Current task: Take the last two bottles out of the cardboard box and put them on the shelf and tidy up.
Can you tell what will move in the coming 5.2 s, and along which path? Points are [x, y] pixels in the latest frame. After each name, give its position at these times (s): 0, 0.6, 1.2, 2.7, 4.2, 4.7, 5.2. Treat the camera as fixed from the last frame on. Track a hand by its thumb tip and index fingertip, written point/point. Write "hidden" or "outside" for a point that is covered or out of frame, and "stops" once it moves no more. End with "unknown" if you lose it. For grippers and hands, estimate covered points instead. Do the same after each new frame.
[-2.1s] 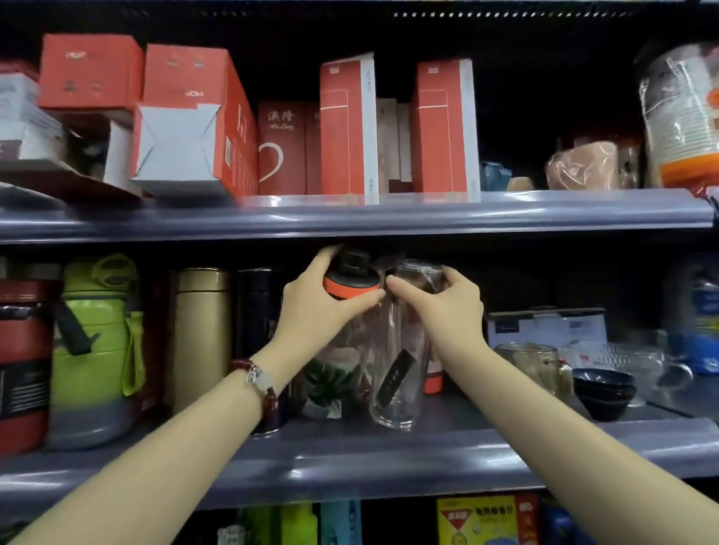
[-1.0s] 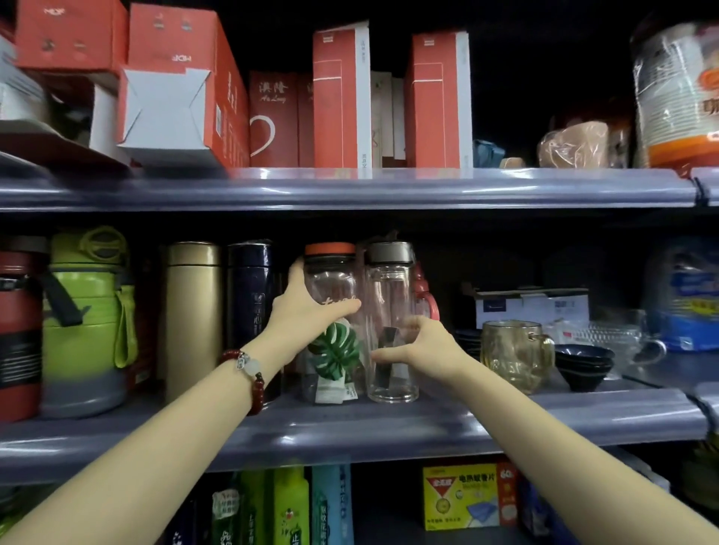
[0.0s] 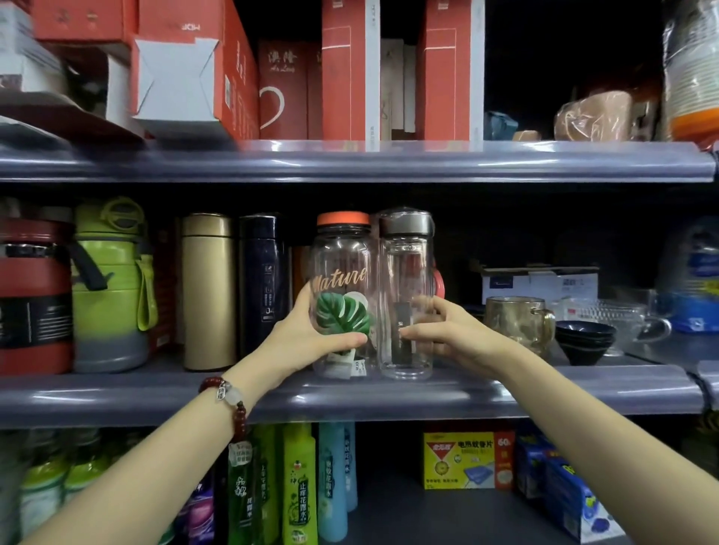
clear glass bottle with grey lid: [406, 294] [407, 296] [408, 298] [421, 294] stops
left hand: [367, 335]/[328, 272] [367, 346]/[330, 273] [369, 351]/[327, 275] [216, 337]/[190, 291] [225, 331]/[203, 298] [223, 333]/[202, 291] [225, 333]/[205, 298]
right hand: [398, 338]/[401, 304] [393, 339]/[414, 307] [394, 339]/[415, 302] [237, 339]/[281, 295] [229, 339]/[277, 296] [228, 342]/[270, 298] [224, 343]/[269, 295]

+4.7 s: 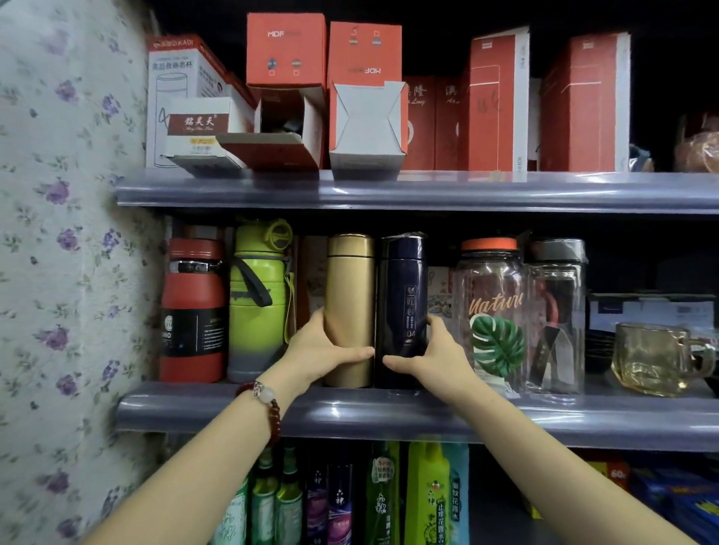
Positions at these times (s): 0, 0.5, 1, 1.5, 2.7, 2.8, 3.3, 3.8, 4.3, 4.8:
red bottle with black label: [193, 312] [193, 312] [193, 312] [193, 312] [193, 312] [197, 312] [206, 312] [220, 313] [219, 311] [221, 307]
lime green sport bottle: [259, 305] [259, 305] [259, 305] [259, 305] [259, 305] [261, 301] [271, 302] [286, 302] stops
left hand: [379, 351]/[335, 308] [386, 351]/[337, 315] [349, 358]/[347, 309] [351, 350]/[332, 310] [209, 340]/[165, 315] [204, 353]/[171, 330] [218, 353]/[195, 317] [231, 359]/[217, 315] [233, 355]/[210, 321] [198, 368]/[184, 343]
right hand: [384, 359]/[410, 318] [381, 360]/[411, 315] [383, 355]/[414, 313] [384, 358]/[415, 317] [225, 349]/[280, 309] [219, 337]/[288, 307] [228, 340]/[281, 313] [243, 347]/[291, 314] [241, 342]/[307, 316] [241, 368]/[290, 318]

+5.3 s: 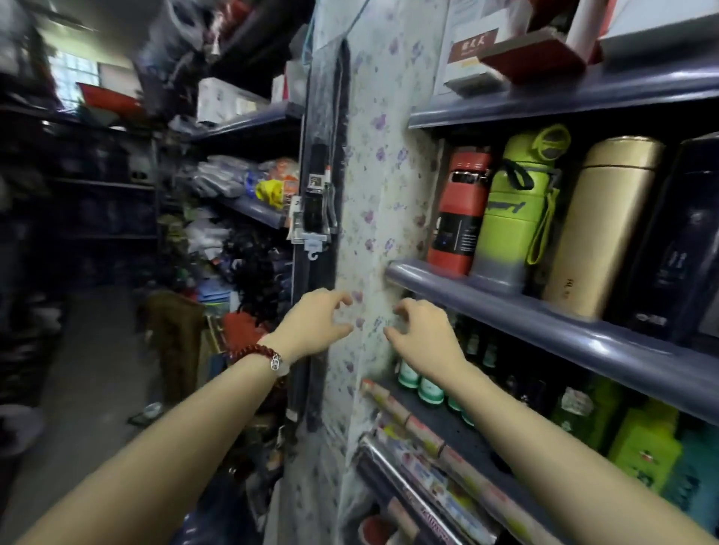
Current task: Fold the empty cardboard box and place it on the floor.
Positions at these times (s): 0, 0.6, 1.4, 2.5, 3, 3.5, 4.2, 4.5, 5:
left hand: [353, 325]/[350, 301] [124, 493]/[127, 458] outside outside outside outside outside outside outside
right hand: [386, 325]/[394, 312] [140, 485]/[165, 469] outside outside outside outside outside outside outside

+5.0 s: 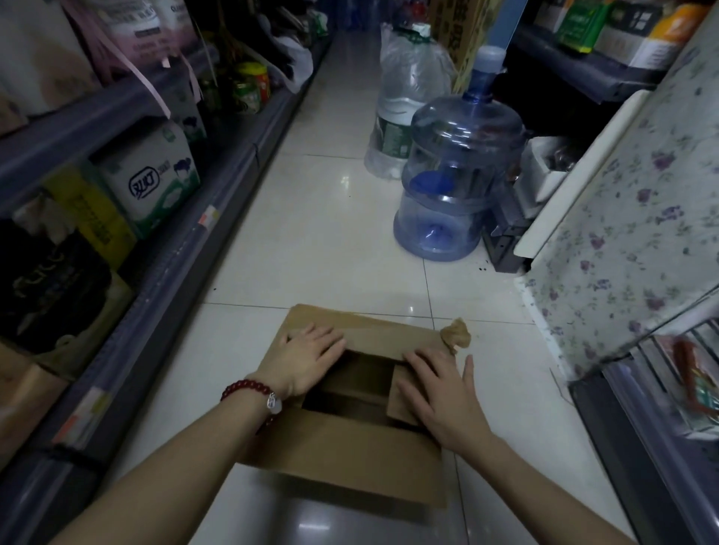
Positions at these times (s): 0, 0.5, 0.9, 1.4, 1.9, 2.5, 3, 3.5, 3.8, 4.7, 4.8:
brown cardboard box: [354, 396] [355, 401] [352, 395] [354, 381] [352, 379] [382, 242] hidden hidden outside outside outside
left hand: [347, 340]/[343, 330] [341, 341]/[338, 334] [341, 343]/[337, 339] [343, 321]/[324, 351] [325, 366]/[318, 333] [324, 243]/[312, 207] unknown
right hand: [407, 379]/[405, 348] [361, 497]/[374, 428] [399, 407]/[410, 374] [402, 336]/[415, 314] [396, 359]/[417, 329] [472, 241]/[491, 214] unknown

